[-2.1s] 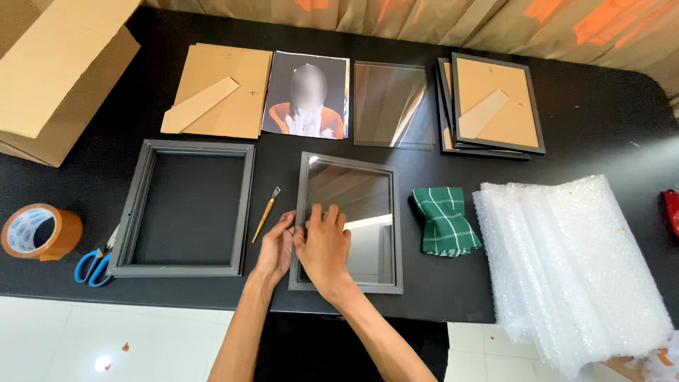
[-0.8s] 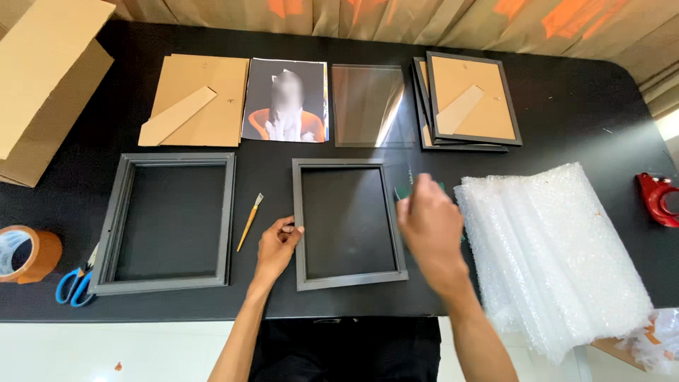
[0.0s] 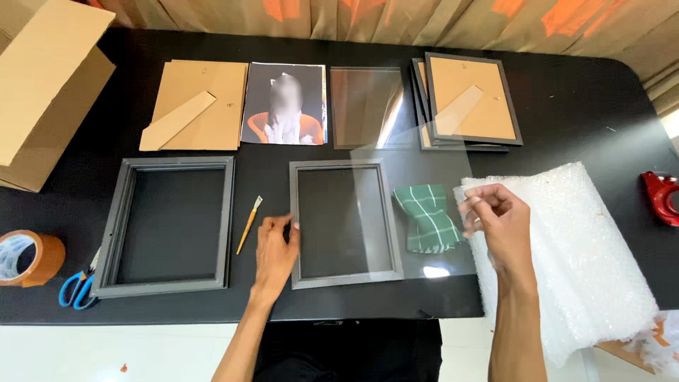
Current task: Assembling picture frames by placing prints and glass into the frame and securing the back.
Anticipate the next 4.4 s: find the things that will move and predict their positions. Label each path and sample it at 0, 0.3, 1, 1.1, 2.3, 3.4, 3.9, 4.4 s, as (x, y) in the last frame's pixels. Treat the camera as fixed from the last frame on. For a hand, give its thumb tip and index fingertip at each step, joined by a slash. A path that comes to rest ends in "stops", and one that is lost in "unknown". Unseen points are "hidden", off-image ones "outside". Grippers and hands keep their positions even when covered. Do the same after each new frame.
clear glass pane: (414, 210) (375, 225) (334, 238) (333, 238) (324, 232) (306, 217) (307, 220) (305, 226)
green checked cloth: (428, 219) (428, 219) (428, 219) (428, 219) (350, 193) (282, 262) (296, 237) (360, 203)
left hand: (293, 226)/(291, 216) (299, 207)/(328, 199) (301, 210)/(329, 193) (301, 210)/(329, 192) (308, 203)/(333, 186) (282, 191)/(305, 172) (277, 197)/(302, 175) (267, 201)/(301, 180)
right hand: (471, 201)/(468, 196) (434, 219)/(429, 216) (384, 233)/(382, 232) (395, 225)/(390, 225) (348, 205)/(350, 174) (291, 294)/(278, 259) (301, 263)/(288, 232) (362, 218)/(362, 188)

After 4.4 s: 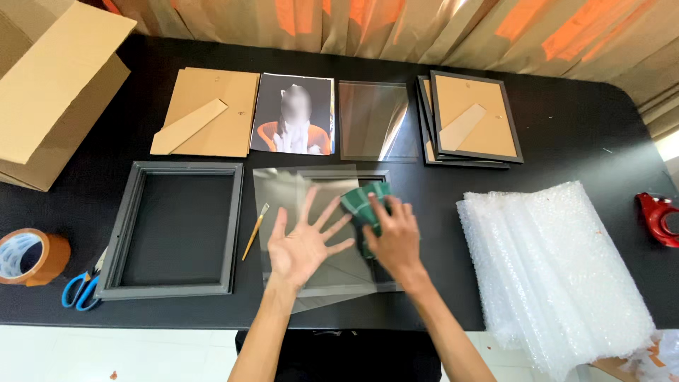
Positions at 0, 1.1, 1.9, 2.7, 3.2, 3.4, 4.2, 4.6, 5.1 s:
clear glass pane: (314, 233) (363, 215) (378, 127) (376, 123) stops
green checked cloth: (368, 212) (433, 230) stops
left hand: (278, 208)/(312, 188) (304, 193)/(319, 193) (343, 132)/(342, 127) (341, 129)/(342, 126) (345, 129)/(343, 125) (343, 129)/(342, 123) (320, 174)/(316, 173) (307, 255)/(293, 246) (297, 266)/(294, 266)
right hand: (369, 227)/(370, 198) (415, 213)/(410, 210) (414, 132)/(413, 135) (412, 124)/(416, 126) (403, 130)/(412, 125) (403, 130)/(413, 125) (391, 195)/(400, 190) (387, 264)/(399, 251) (388, 280)/(398, 273)

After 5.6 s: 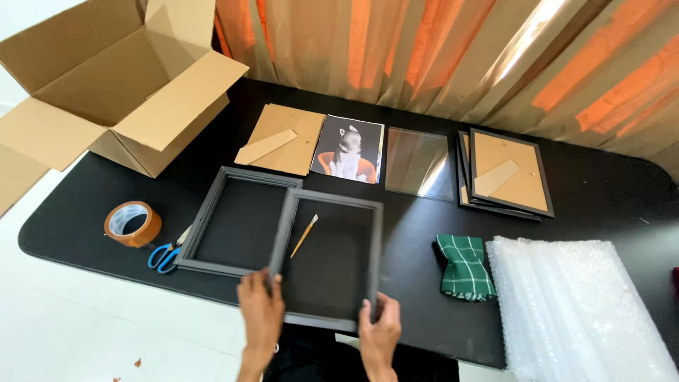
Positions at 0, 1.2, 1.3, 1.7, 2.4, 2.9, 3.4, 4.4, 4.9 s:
grey picture frame: (328, 260) (246, 223) stops
left hand: (276, 278)/(267, 272) (195, 235)/(187, 228) (195, 234)/(187, 227) (196, 234)/(187, 227) (198, 237)/(187, 226) (198, 238)/(187, 226) (215, 223)/(210, 209) (477, 183)/(482, 180) (476, 183)/(476, 176)
right hand: (367, 303)/(377, 297) (273, 263)/(284, 248) (271, 265)/(284, 250) (270, 267)/(283, 252) (271, 267)/(285, 251) (272, 267)/(287, 250) (318, 270)/(320, 259) (556, 213)/(563, 214) (554, 209)/(553, 217)

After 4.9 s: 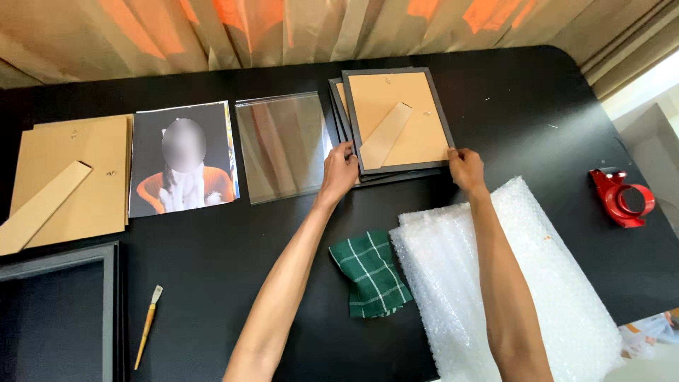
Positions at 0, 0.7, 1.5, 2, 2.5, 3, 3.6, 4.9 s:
grey picture frame: (397, 120) (387, 124) (272, 214) (245, 308) (245, 322) (242, 326) (239, 331) (249, 319)
brown backing board with stand: (397, 120) (387, 124) (267, 220) (235, 323) (233, 337) (228, 345) (212, 369) (227, 356)
left hand: (352, 155)/(351, 144) (341, 158)/(338, 154) (207, 287)/(208, 274) outside/(179, 379) outside outside outside outside
right hand: (453, 148)/(454, 154) (441, 157)/(443, 164) (342, 255)/(351, 260) (319, 357)/(329, 361) (313, 369)/(323, 369) (309, 376)/outside (316, 373)/(319, 373) (313, 374)/(317, 369)

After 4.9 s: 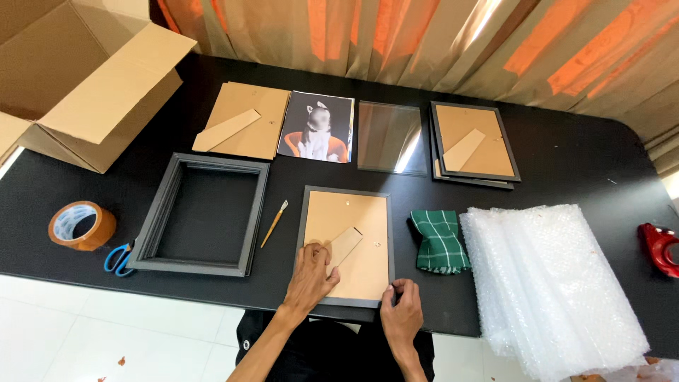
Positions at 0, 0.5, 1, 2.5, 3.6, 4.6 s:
brown backing board with stand: (345, 245) (351, 238) (356, 244) (236, 110) (247, 116) (245, 119)
left hand: (334, 271)/(326, 263) (335, 272)/(326, 268) (304, 275)/(293, 255) (186, 137)/(190, 127) (205, 143)/(203, 134) (282, 235)/(284, 220)
right hand: (391, 289)/(394, 288) (388, 285)/(391, 288) (392, 288)/(393, 295) (267, 148)/(274, 148) (269, 145)/(274, 145) (402, 253)/(401, 254)

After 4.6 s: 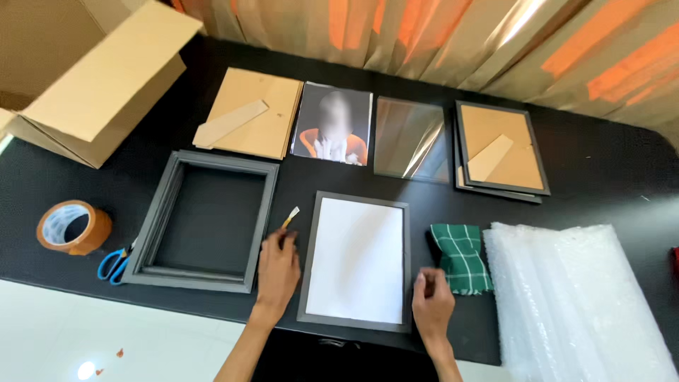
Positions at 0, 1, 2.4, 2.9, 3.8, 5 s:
small wooden-handled brush: (284, 226) (376, 279) (433, 222) stops
left hand: (291, 250)/(294, 233) (373, 290)/(362, 293) (330, 229)/(327, 214) stops
right hand: (423, 277)/(420, 276) (371, 305)/(377, 292) (439, 220)/(434, 223) stops

